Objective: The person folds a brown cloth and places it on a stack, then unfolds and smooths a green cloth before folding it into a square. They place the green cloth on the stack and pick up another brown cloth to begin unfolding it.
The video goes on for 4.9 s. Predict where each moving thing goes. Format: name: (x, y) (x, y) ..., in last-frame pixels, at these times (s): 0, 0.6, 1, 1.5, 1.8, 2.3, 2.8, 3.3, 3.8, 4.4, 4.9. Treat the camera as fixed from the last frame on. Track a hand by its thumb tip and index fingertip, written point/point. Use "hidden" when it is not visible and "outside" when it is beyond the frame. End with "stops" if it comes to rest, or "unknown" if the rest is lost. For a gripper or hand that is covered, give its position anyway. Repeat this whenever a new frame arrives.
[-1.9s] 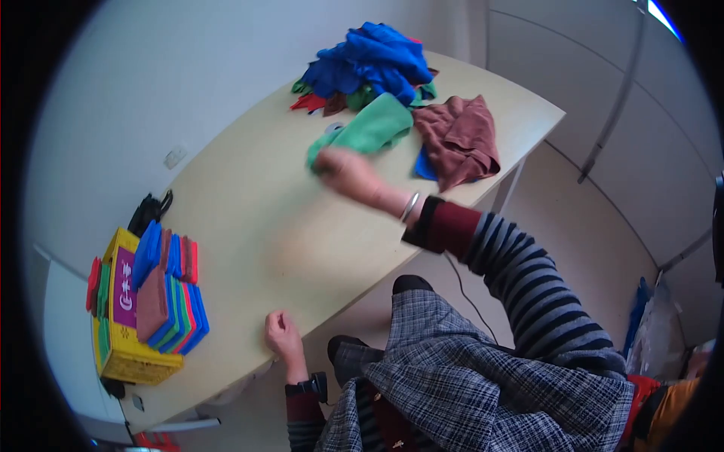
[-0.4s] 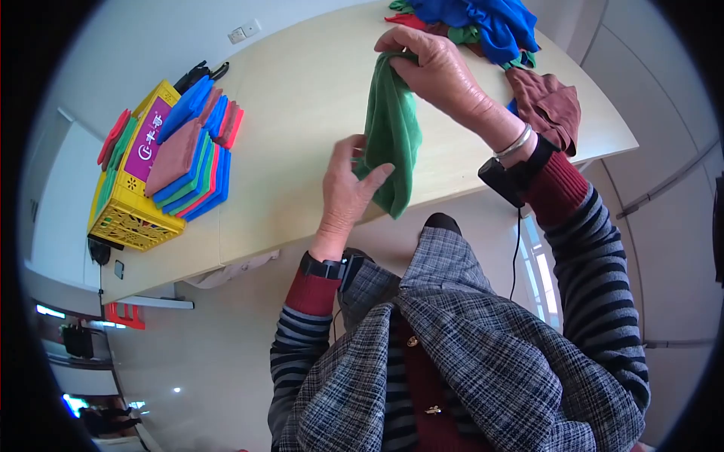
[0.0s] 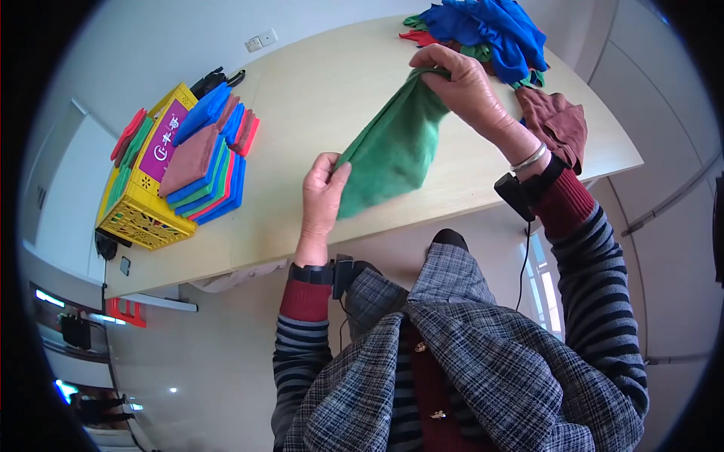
green cloth: (391, 147) (390, 160) (396, 164) (407, 195) (414, 194) (422, 190) (411, 186) (412, 149) (370, 149) (284, 214) (343, 164)
left hand: (349, 165)/(346, 162) (325, 170)/(332, 171) (328, 185)/(334, 162) (370, 221)/(365, 217) (372, 178)/(370, 171) (380, 171)/(381, 164) (356, 160)/(349, 151) (297, 134)/(284, 133) (229, 135)/(204, 146) (158, 202)/(141, 214) (229, 109)/(224, 107)
right hand: (426, 76)/(415, 63) (429, 84)/(422, 72) (446, 109)/(437, 97) (486, 190)/(477, 177) (484, 198)/(474, 185) (493, 196)/(483, 181) (493, 198)/(475, 184) (504, 140)/(504, 132) (516, 77)/(523, 67) (497, 68)/(489, 53) (459, 36)/(457, 34)

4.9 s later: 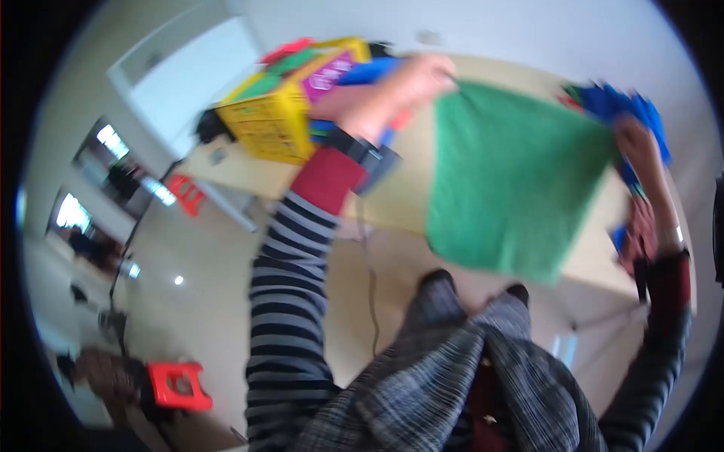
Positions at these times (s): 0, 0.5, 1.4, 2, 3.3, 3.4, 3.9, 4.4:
green cloth: (509, 181) (542, 157) (480, 201) (479, 198) (491, 208) stops
left hand: (454, 87)/(447, 83) (457, 143)/(460, 141) (414, 161)/(417, 152) (446, 230)/(446, 204) (471, 183)/(472, 165) (467, 180)/(465, 163) (452, 199)/(438, 181) (456, 210)/(445, 199)
right hand: (619, 132)/(619, 129) (584, 209)/(582, 201) (490, 226)/(493, 211) (517, 222)/(526, 203) (500, 237)/(513, 213) (509, 226)/(517, 203) (506, 189)/(508, 181) (489, 211)/(495, 190)

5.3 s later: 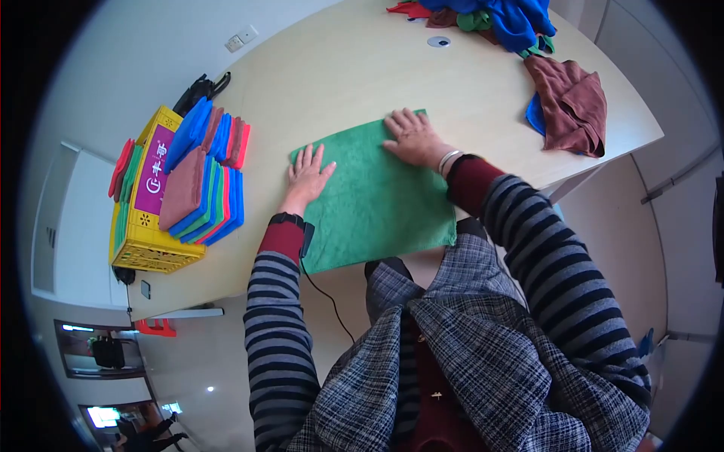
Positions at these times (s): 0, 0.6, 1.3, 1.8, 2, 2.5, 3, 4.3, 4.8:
green cloth: (373, 192) (371, 192) (372, 204) (368, 217) (358, 205) (358, 184) (356, 189) (355, 203) (356, 205)
left hand: (335, 167)/(319, 148) (342, 234)/(330, 206) (315, 277)/(314, 258) (301, 292)/(301, 279) (288, 270)/(287, 259) (295, 190)/(295, 195) (293, 210)/(292, 214) (295, 233)/(274, 226) (305, 242)/(275, 232)
right hand: (386, 146)/(389, 121) (376, 223)/(369, 187) (463, 211)/(440, 191) (449, 238)/(436, 223) (441, 203)/(431, 192) (413, 151)/(422, 158) (422, 159)/(429, 163) (413, 157)/(428, 157) (423, 171)/(431, 160)

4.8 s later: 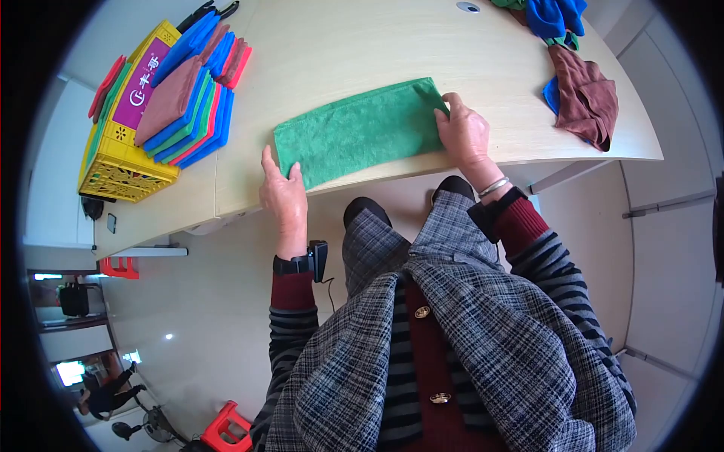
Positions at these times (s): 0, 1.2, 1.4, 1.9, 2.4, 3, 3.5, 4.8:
green cloth: (361, 131) (366, 131) (368, 130) (373, 130) (372, 127) (377, 124) (366, 127) (357, 135)
left hand: (295, 164)/(264, 149) (380, 185)/(373, 151) (385, 184)/(379, 150) (377, 190)/(370, 161) (337, 120)/(336, 110) (339, 116)/(329, 105) (324, 155)/(308, 132) (309, 142)/(288, 123)
right hand: (438, 112)/(448, 103) (444, 113)/(451, 101) (418, 127)/(418, 109) (372, 183)/(368, 144) (367, 206)/(358, 165) (376, 203)/(360, 161) (403, 116)/(406, 89) (388, 111)/(394, 80)

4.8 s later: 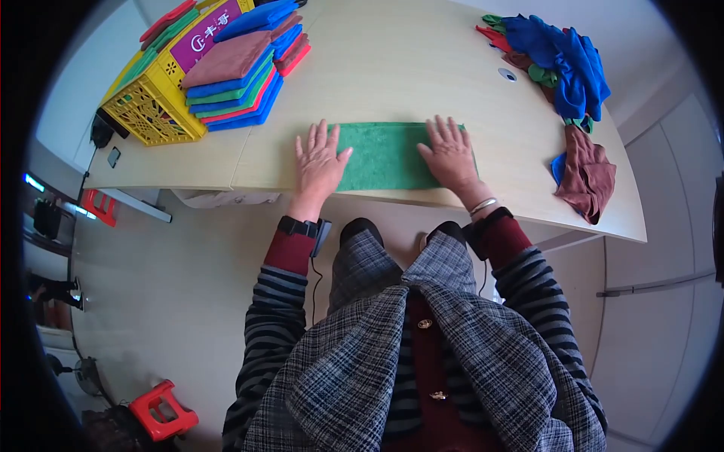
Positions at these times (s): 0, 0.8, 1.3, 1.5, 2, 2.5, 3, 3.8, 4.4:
green cloth: (390, 156) (392, 155) (398, 155) (392, 159) (368, 167) (411, 148) (423, 155) (402, 154) (402, 161)
left hand: (348, 148)/(333, 125) (327, 161)/(306, 154) (343, 144)/(341, 143) (328, 148)/(328, 143) (302, 153)/(305, 144) (394, 105)/(393, 104) (448, 143)/(434, 148) (353, 154)/(349, 142) (355, 171)/(349, 155)
right hand: (423, 144)/(435, 120) (391, 162)/(399, 136) unknown

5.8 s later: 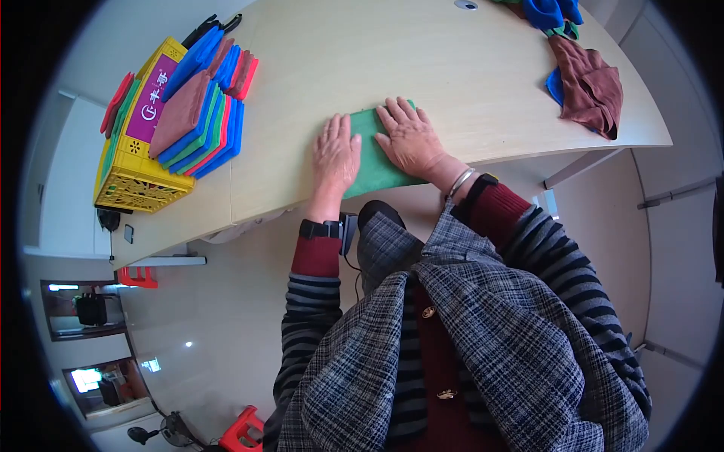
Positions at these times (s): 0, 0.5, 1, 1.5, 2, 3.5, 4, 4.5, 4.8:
green cloth: (376, 148) (378, 144) (382, 141) (380, 136) stops
left hand: (356, 136)/(344, 117) (373, 146)/(357, 125) (372, 126)/(355, 108) (372, 153)/(356, 128) (386, 162)/(370, 134) (373, 143)/(358, 124) (353, 152)/(336, 133) (365, 136)/(354, 112) (368, 137)/(352, 115)
right hand: (377, 138)/(383, 109) (373, 157)/(376, 123) (379, 127)/(384, 97) (384, 141)/(386, 111) unknown

